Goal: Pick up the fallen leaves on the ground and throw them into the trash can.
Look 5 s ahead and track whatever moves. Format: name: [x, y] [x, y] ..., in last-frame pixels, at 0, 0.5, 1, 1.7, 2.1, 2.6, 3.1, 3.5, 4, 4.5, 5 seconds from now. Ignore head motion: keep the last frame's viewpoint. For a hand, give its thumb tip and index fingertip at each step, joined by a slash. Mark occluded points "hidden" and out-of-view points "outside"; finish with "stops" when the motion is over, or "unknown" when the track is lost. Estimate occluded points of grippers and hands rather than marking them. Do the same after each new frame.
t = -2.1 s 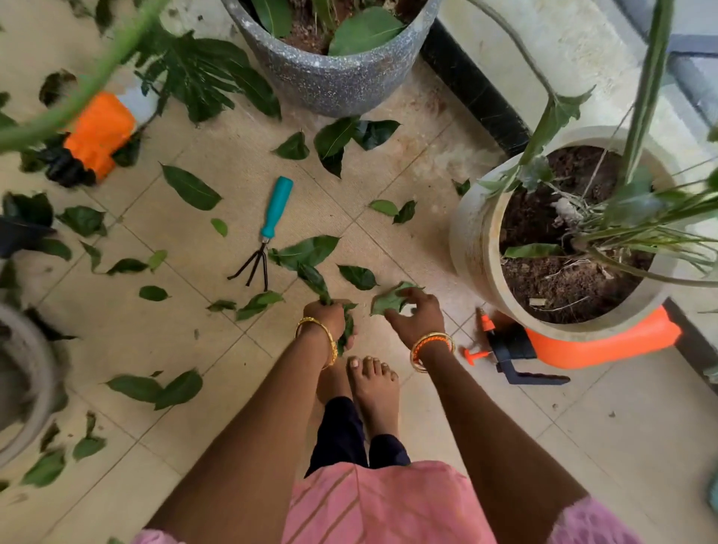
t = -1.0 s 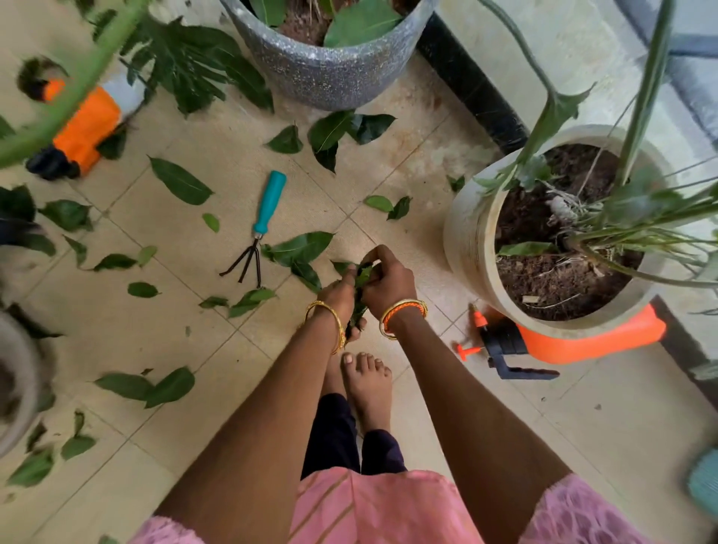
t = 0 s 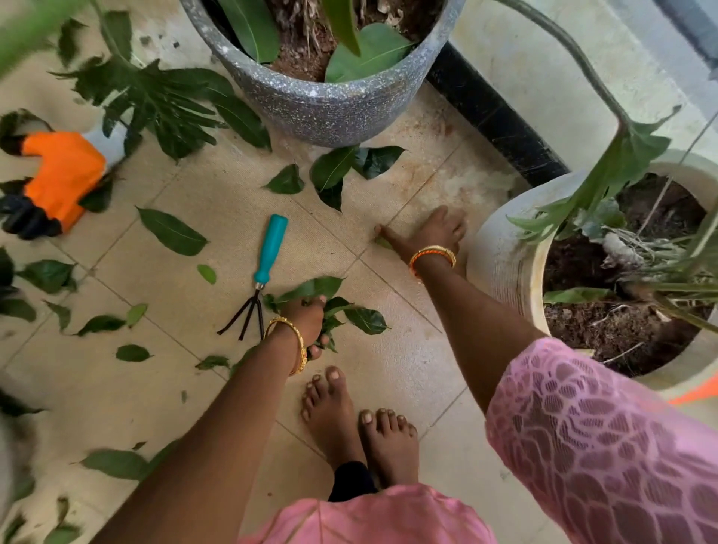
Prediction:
bunch of green leaves: [331, 320] [332, 330] [340, 333] [323, 408] [281, 444] [264, 519] outside [219, 506] [220, 499] [246, 494] [224, 499]
narrow folded green leaf: [253, 358] [253, 358] [253, 358] [253, 358] [253, 358] [253, 358] [253, 358] [244, 364] [252, 369] [217, 476] hidden
left hand: [323, 297]/[325, 311] [325, 309]/[330, 323] [320, 313]/[324, 316] [301, 376]/[314, 395] [273, 433]/[281, 435] [235, 472]/[261, 484] outside/[209, 543] [235, 483]/[227, 489] [214, 457]/[214, 475] [231, 471]/[234, 486] [215, 460]/[216, 478]
right hand: [379, 228]/[444, 207] [394, 250]/[395, 245] [361, 327]/[350, 317] [335, 406]/[325, 385] [284, 442]/[280, 412] [260, 500]/[252, 506] [241, 464]/[254, 430] [243, 374]/[238, 352] [251, 376]/[255, 369] [225, 480]/[221, 472] [264, 366]/[267, 351]

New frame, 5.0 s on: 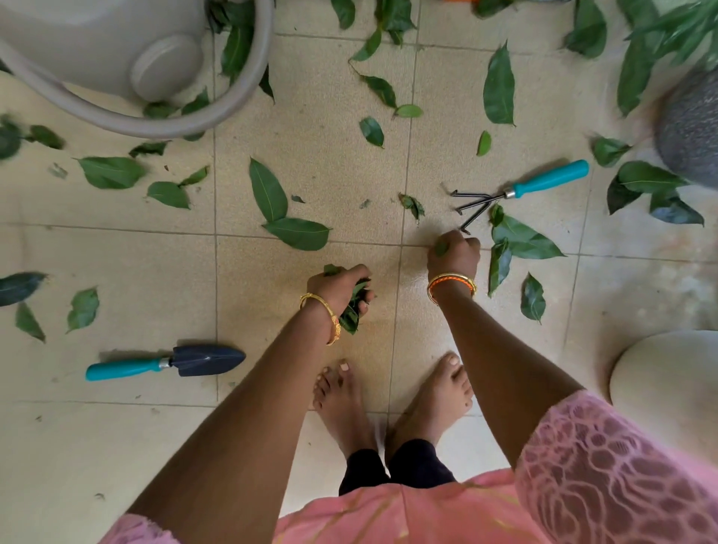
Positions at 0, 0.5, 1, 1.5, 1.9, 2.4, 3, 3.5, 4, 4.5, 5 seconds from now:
bunch of green leaves: [352, 303] [337, 284] [383, 306] [427, 287] [419, 298] [457, 300] [449, 331] [456, 330] [489, 344] [527, 392] [533, 411]
small curled leaf: [412, 205] [409, 190] hidden hidden hidden hidden hidden hidden hidden hidden hidden
cluster of green leaves: [519, 239] [519, 239] [519, 239] [519, 239] [498, 249] hidden hidden hidden hidden hidden hidden
dark glossy leaf: [533, 297] [533, 297] [533, 297] [533, 297] [533, 297] [533, 297] [533, 297] [523, 309] [524, 333] hidden hidden
left hand: [372, 270]/[366, 283] [354, 245]/[338, 268] [401, 262]/[391, 293] [431, 256]/[436, 281] [425, 269]/[428, 293] [474, 239]/[465, 291] [461, 297]/[449, 322] [465, 308]/[460, 319] [510, 322]/[494, 337] [527, 363]/[505, 369] [504, 379]/[518, 396]
right hand: [439, 249]/[446, 242] [411, 210]/[403, 200] [396, 290]/[403, 274] [482, 283]/[484, 224] [499, 258]/[497, 228] [462, 287]/[455, 280] [484, 309]/[508, 289] [524, 321]/[539, 311] [501, 355]/[502, 343] [540, 417]/[535, 410] [560, 451]/[523, 431]

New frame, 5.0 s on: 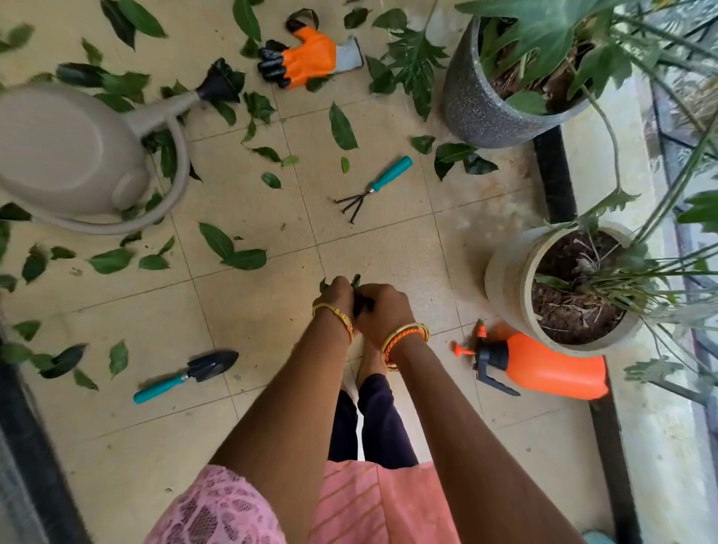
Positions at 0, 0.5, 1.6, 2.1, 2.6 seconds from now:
bunch of green leaves: [358, 297] [361, 280] [351, 194] [357, 192] [357, 200]
left hand: [349, 290]/[358, 296] [366, 263]/[361, 267] [357, 182]/[356, 188] [364, 184]/[361, 189] [362, 192]/[360, 197]
right hand: [361, 306]/[348, 305] [372, 282]/[367, 270] [430, 151]/[422, 138] [444, 170]/[443, 165] [449, 167]/[454, 160]

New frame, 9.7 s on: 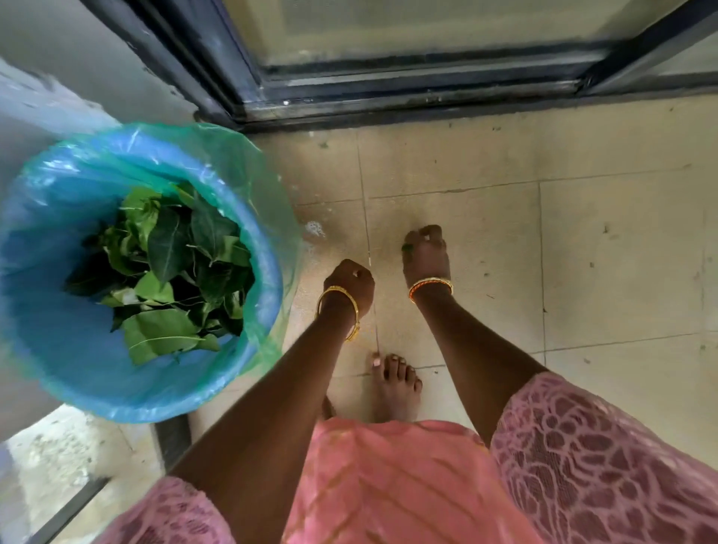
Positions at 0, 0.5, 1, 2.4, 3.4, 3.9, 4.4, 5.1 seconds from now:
left hand: [362, 275]/[366, 278] [305, 321]/[320, 318] [127, 426]/[134, 417] outside outside outside outside outside
right hand: [415, 254]/[412, 240] [332, 281]/[327, 272] [241, 328]/[235, 309] outside outside outside outside outside

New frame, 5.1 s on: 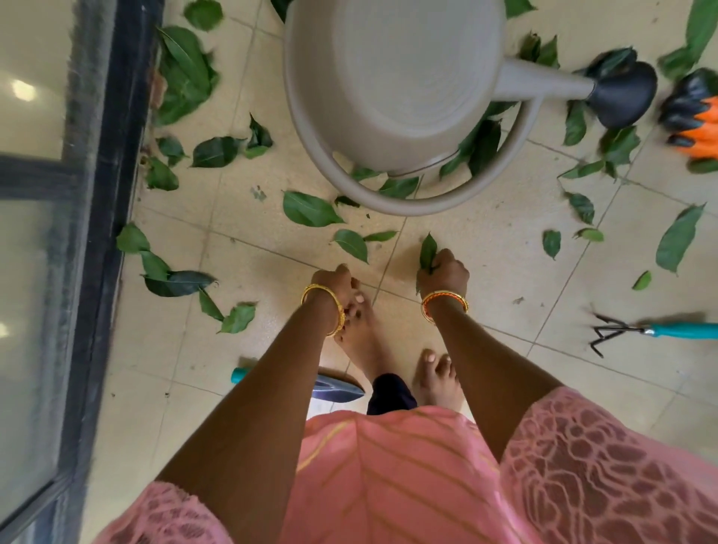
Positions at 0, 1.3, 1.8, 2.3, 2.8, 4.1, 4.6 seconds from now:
wavy green leaf: [238, 317] [238, 317] [238, 317] [235, 322] [260, 316] hidden hidden
dark leaf with two lighter leaves: [166, 275] [166, 275] [166, 275] [166, 275] [166, 275] [177, 280] [150, 307]
left hand: [345, 276]/[362, 289] [277, 284]/[284, 307] [257, 305]/[271, 314] [211, 370]/[229, 376] [228, 367]/[249, 371] [204, 342]/[229, 339] [183, 351]/[205, 341]
right hand: [431, 269]/[436, 265] [363, 248]/[363, 236] [276, 321]/[273, 323] [220, 347]/[206, 323] [251, 312]/[244, 318] [177, 275]/[163, 270] [183, 317]/[177, 319]

